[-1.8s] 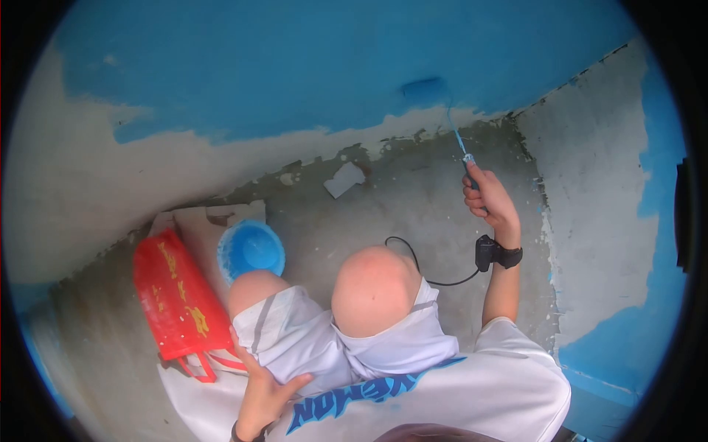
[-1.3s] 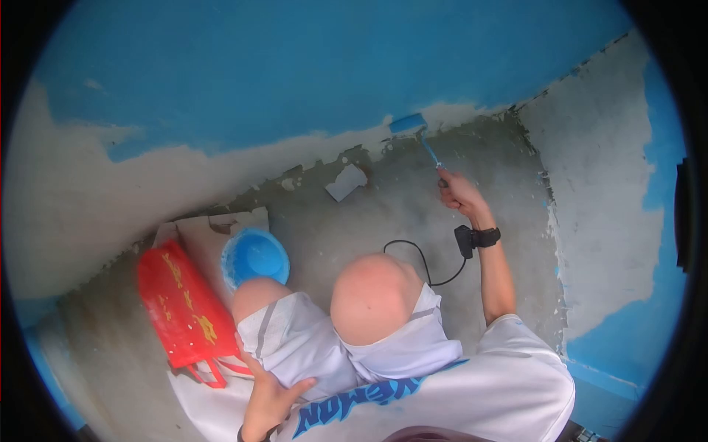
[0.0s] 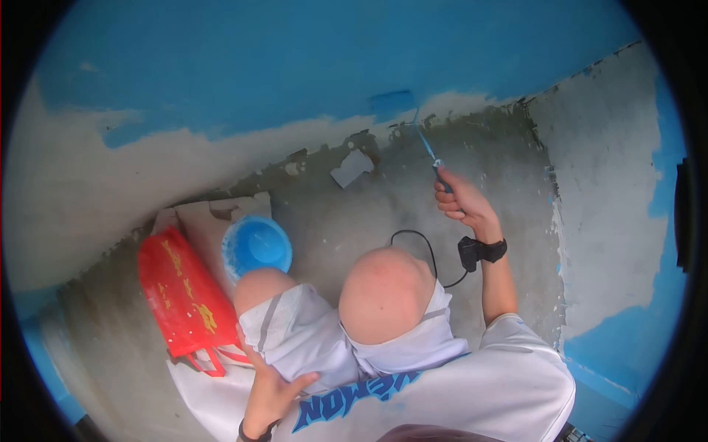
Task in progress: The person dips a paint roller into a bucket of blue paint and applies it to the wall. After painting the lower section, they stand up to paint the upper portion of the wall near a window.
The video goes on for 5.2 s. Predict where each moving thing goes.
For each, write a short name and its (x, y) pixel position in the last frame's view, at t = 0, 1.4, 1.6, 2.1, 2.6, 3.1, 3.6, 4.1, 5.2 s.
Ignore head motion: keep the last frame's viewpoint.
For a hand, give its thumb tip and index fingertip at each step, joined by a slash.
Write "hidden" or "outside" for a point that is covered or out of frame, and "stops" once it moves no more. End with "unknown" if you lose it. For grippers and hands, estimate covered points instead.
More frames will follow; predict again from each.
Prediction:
small blue paint roller: (418, 130) (322, 159) (356, 141) (311, 162) (370, 141) (279, 173) (335, 158) (337, 157) (361, 155)
right hand: (442, 166)/(446, 188) (364, 174)/(372, 190) (406, 168)/(413, 189) (352, 171)/(358, 188) (413, 165)/(422, 184) (322, 177)/(328, 193) (372, 172)/(377, 192) stops

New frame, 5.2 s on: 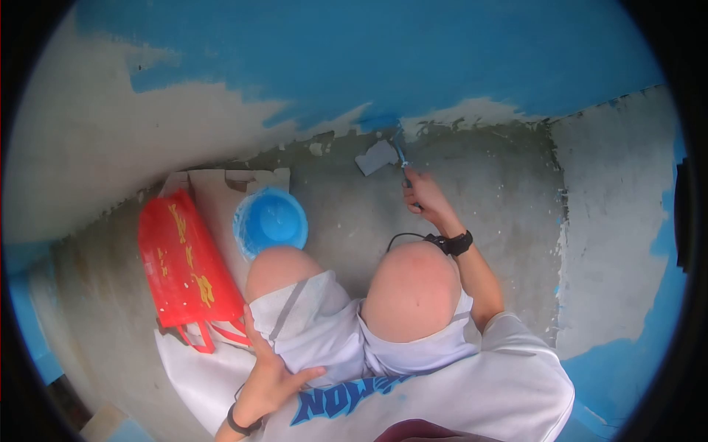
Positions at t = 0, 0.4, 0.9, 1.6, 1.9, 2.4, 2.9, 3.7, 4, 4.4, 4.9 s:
small blue paint roller: (396, 145) (423, 127) (409, 130) (327, 178) (294, 214) (290, 209) (284, 210) (293, 211) (299, 213) (314, 215) (319, 204)
small blue paint bucket: (271, 222) (271, 222) (271, 222) (271, 222) (271, 222) (271, 222) (271, 222) (279, 222) (286, 233) (304, 231) (284, 221)
right hand: (408, 166)/(410, 186) (452, 150)/(454, 170) (443, 148)/(446, 165) (374, 201)/(393, 213) (322, 222)/(347, 225) (311, 205)/(311, 201) (311, 214)/(310, 209) (326, 221)/(326, 216) (328, 224)/(332, 216) (354, 219)/(346, 205) (374, 208)/(364, 194)

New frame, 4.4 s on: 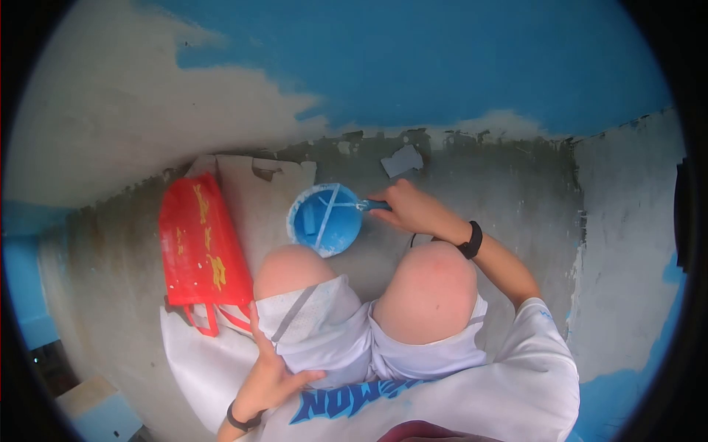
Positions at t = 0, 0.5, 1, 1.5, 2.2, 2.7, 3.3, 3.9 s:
small blue paint roller: (337, 204) (344, 194) (358, 202) (346, 189) (368, 162) (366, 133) (447, 218) (595, 130)
small blue paint bucket: (325, 220) (307, 208) (313, 210) (287, 195) (270, 181) (269, 137) (315, 167) outside
left hand: (322, 377)/(255, 309) (246, 244)/(234, 213) (284, 211)/(280, 181) (260, 190)/(258, 163) (230, 169)/(229, 148) (227, 125)/(232, 109) (242, 153)/(263, 112) unknown
right hand: (376, 212)/(370, 198) (396, 203)/(388, 189) (417, 224)/(421, 215) (417, 219)/(420, 210) (435, 205)/(435, 193) (446, 184)/(445, 166) (558, 295)/(562, 259) unknown

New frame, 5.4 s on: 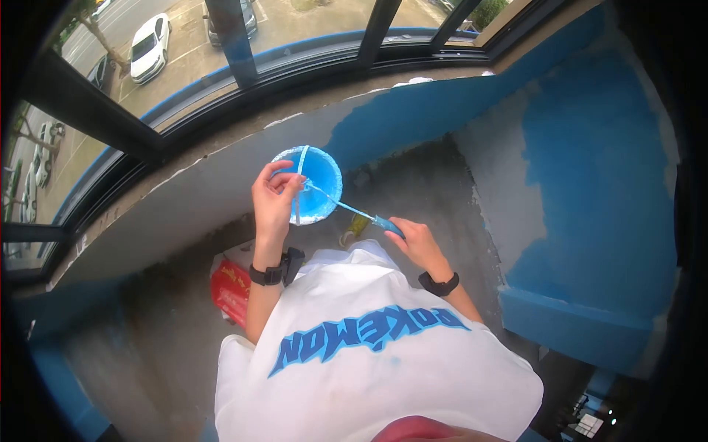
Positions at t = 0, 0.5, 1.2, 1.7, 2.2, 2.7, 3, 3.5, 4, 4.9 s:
small blue paint roller: (342, 206) (352, 197) (361, 166) (407, 131) (404, 128) (374, 134) (351, 147) (359, 145) (392, 132) (340, 150)
small blue paint bucket: (306, 185) (305, 188) (304, 184) (290, 188) (242, 225) (232, 239) (237, 237) (237, 250) (232, 268) (235, 248)
left hand: (301, 176)/(293, 164) (296, 176)/(289, 165) (288, 172)/(282, 166) (270, 186)/(266, 182) (223, 226)/(219, 223) (213, 243)/(209, 242) (217, 246)/(213, 243) (218, 256)/(216, 253) (214, 268)/(215, 267) (213, 253)/(215, 251)
right hand: (390, 236)/(392, 224) (391, 231)/(395, 220) (398, 211)/(396, 215) (424, 166)/(413, 176) (413, 157)/(403, 167) (378, 170)/(381, 185) (358, 182)/(362, 196) (371, 182)/(374, 197) (392, 164)/(397, 175) (351, 189)/(355, 200)

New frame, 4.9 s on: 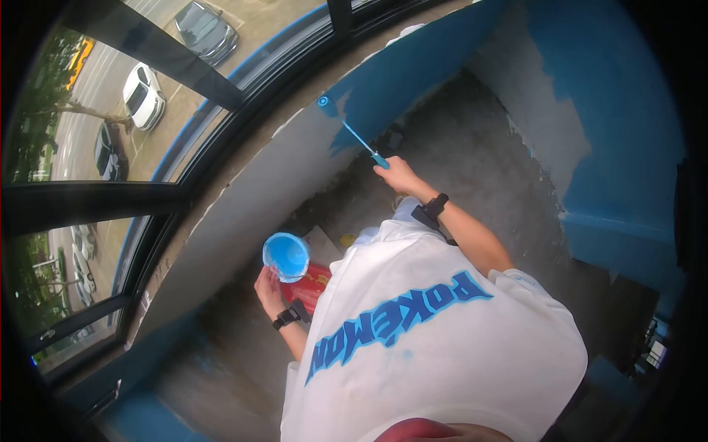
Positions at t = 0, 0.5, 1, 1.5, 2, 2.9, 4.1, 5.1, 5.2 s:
small blue paint roller: (352, 131) (375, 109) (326, 149) (378, 116) (372, 106) (356, 114) (352, 136) (338, 129) (338, 137)
small blue paint bucket: (285, 256) (285, 263) (281, 265) (277, 259) (277, 254) (277, 254) (274, 268) stops
left hand: (265, 268)/(267, 266) (266, 273)/(268, 270) (263, 278)/(266, 275) (260, 267)/(262, 265) (255, 268)/(254, 267) (254, 267)/(254, 263) (253, 280)/(254, 276) stops
right hand: (376, 167)/(384, 177) (387, 149)/(398, 156) (354, 184)/(364, 193) (408, 151)/(420, 154) (403, 129)/(412, 128) (386, 127)/(393, 135) (374, 148)/(380, 155) (368, 146)/(375, 154) (361, 146)/(369, 153)

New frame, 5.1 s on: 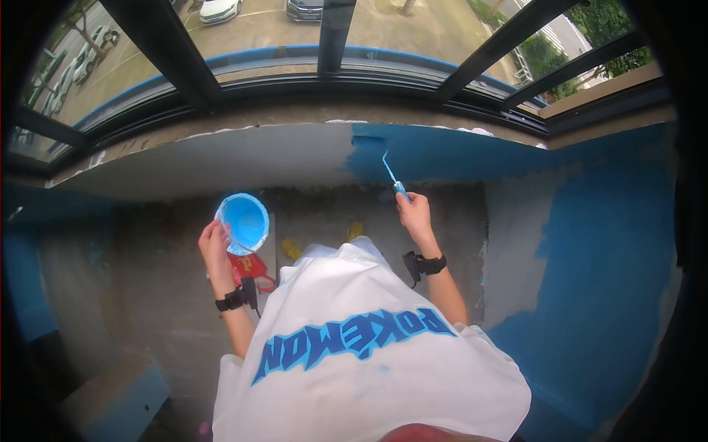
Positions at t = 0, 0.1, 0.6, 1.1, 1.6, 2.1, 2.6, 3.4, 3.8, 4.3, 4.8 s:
small blue paint roller: (386, 162) (376, 167) (367, 172) (393, 163) (375, 163) (355, 170) (394, 159) (352, 171) (362, 188) (399, 175) (379, 164)
left hand: (217, 223)/(218, 219) (215, 225)/(217, 220) (214, 231)/(215, 226) (221, 219)/(223, 214) (220, 217)/(221, 213) (216, 227)/(218, 223) (227, 219)/(229, 215) (221, 221)/(223, 216) (216, 231)/(218, 226) (217, 228)/(218, 224) (214, 241)/(215, 237)
right hand: (398, 194)/(397, 204) (388, 189)/(389, 198) (376, 187)/(377, 197) (405, 195)/(404, 208) (388, 184)/(389, 197) (363, 179)/(366, 190) (411, 188)/(407, 200) (363, 179)/(363, 191) (376, 201)/(373, 207) (407, 202)/(407, 212) (380, 176)/(381, 181)

